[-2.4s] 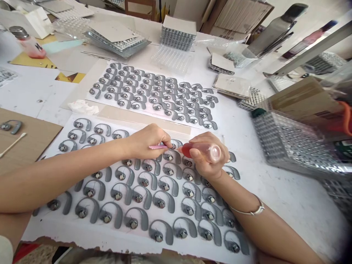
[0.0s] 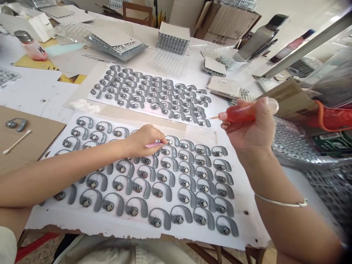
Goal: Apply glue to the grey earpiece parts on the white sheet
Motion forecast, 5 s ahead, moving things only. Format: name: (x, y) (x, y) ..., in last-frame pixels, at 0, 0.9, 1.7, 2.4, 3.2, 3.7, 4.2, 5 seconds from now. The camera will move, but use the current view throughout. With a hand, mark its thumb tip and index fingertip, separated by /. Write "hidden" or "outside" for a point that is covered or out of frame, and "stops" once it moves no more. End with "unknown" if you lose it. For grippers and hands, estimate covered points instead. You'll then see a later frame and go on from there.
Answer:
red glue squeeze bottle: (246, 112) (191, 151) (187, 152) (186, 153) (187, 152) (188, 154) (194, 157) (190, 155)
pink pick tool: (155, 144) (151, 178) (150, 179) (151, 178) stops
left hand: (162, 145)/(166, 147) (162, 163)/(156, 168) stops
right hand: (259, 98)/(239, 106) (180, 147)/(182, 149) (178, 147)/(178, 150) (176, 150)/(178, 151) (179, 148)/(180, 149) (178, 151)/(184, 148) (183, 153)/(189, 149) (181, 151)/(186, 150)

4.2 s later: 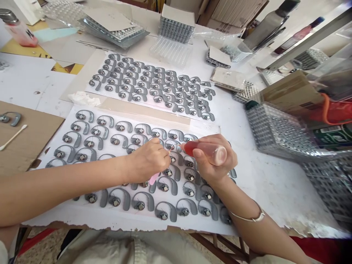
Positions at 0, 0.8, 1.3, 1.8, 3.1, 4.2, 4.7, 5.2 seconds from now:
red glue squeeze bottle: (203, 152) (198, 150) (198, 150) (198, 153) (197, 154) stops
pink pick tool: (158, 171) (158, 171) (158, 170) (158, 152) (157, 148) stops
left hand: (167, 158)/(162, 162) (168, 159)/(162, 162) (164, 158)/(161, 162) (162, 152)/(171, 155) (162, 150)/(169, 153) stops
right hand: (192, 147)/(198, 143) (189, 146)/(194, 145) (188, 146)/(193, 146) (188, 148)/(192, 148) (186, 150)/(192, 149) (185, 152)/(191, 149) stops

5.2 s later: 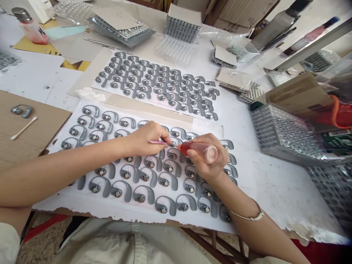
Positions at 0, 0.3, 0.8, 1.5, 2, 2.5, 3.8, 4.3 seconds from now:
red glue squeeze bottle: (197, 151) (196, 152) (308, 124) (239, 162) (207, 163) (200, 163) (201, 163) (206, 164)
pink pick tool: (159, 143) (159, 143) (159, 153) (159, 179) (160, 184) (159, 188) (159, 185) (159, 184)
left hand: (165, 146)/(170, 149) (165, 145)/(171, 149) (165, 152)/(170, 155) (167, 169)/(171, 172) (169, 172)/(167, 175) stops
right hand: (187, 149)/(194, 144) (186, 149)/(193, 144) (330, 108)/(304, 120) (250, 155)/(240, 148) (199, 157)/(198, 160) (191, 156)/(189, 160) (193, 156)/(194, 160) (197, 158)/(199, 161)

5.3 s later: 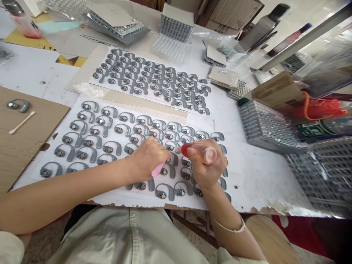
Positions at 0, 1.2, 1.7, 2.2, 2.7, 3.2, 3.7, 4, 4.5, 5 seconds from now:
red glue squeeze bottle: (197, 153) (197, 154) (196, 155) (195, 156) (195, 156) (195, 157) (194, 157) (193, 157) (193, 157) (275, 155)
pink pick tool: (159, 167) (159, 155) (159, 155) (158, 151) stops
left hand: (159, 159)/(162, 163) (166, 155)/(172, 158) (165, 154)/(171, 157) stops
right hand: (189, 147)/(190, 151) (187, 149)/(191, 151) (186, 150)/(191, 152) (186, 151)/(190, 152) (185, 151)/(190, 153) (185, 152)/(189, 154) (185, 152)/(188, 154) (184, 151)/(187, 153) (183, 151)/(186, 152) (292, 150)/(260, 148)

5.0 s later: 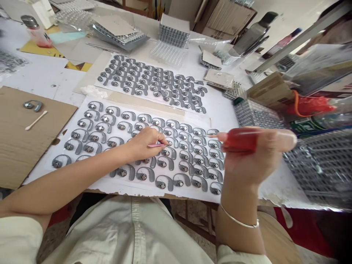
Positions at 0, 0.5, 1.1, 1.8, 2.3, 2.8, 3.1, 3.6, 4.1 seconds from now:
red glue squeeze bottle: (256, 140) (242, 159) (201, 150) (186, 151) (185, 152) (186, 152) (186, 152) (188, 152) (188, 153)
pink pick tool: (157, 145) (151, 159) (150, 176) (153, 180) stops
left hand: (163, 146)/(167, 149) (161, 153)/(165, 156) (161, 162)/(158, 166) (163, 164)/(157, 171) stops
right hand: (267, 133)/(244, 136) (262, 158)/(239, 144) (198, 147)/(196, 145) (179, 145)/(179, 150) (177, 145)/(177, 149) (179, 145)/(179, 149) (178, 145)/(178, 149) (180, 144)/(179, 150) (181, 145)/(180, 152)

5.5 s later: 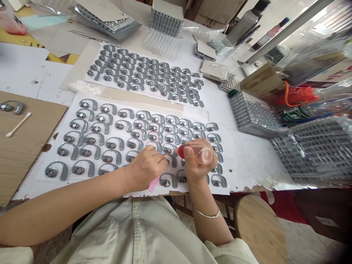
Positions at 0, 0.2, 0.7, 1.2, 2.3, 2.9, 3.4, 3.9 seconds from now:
red glue squeeze bottle: (194, 153) (195, 154) (194, 155) (194, 155) (190, 156) (189, 157) (243, 163) (198, 167)
pink pick tool: (156, 178) (156, 177) (154, 173) (154, 168) (151, 163) (151, 163) (148, 190) (149, 194)
left hand: (163, 163)/(159, 170) (162, 163)/(160, 169) (160, 161)/(162, 165) (161, 159)/(165, 163) (158, 154)/(163, 158) (159, 154)/(163, 158) (156, 174)/(163, 178) (162, 176)/(165, 180)
right hand: (185, 146)/(187, 149) (185, 147)/(187, 150) (184, 148)/(186, 152) (184, 148)/(186, 153) (180, 151)/(183, 150) (180, 152)/(182, 151) (260, 159)/(233, 157) (192, 162)/(191, 160)

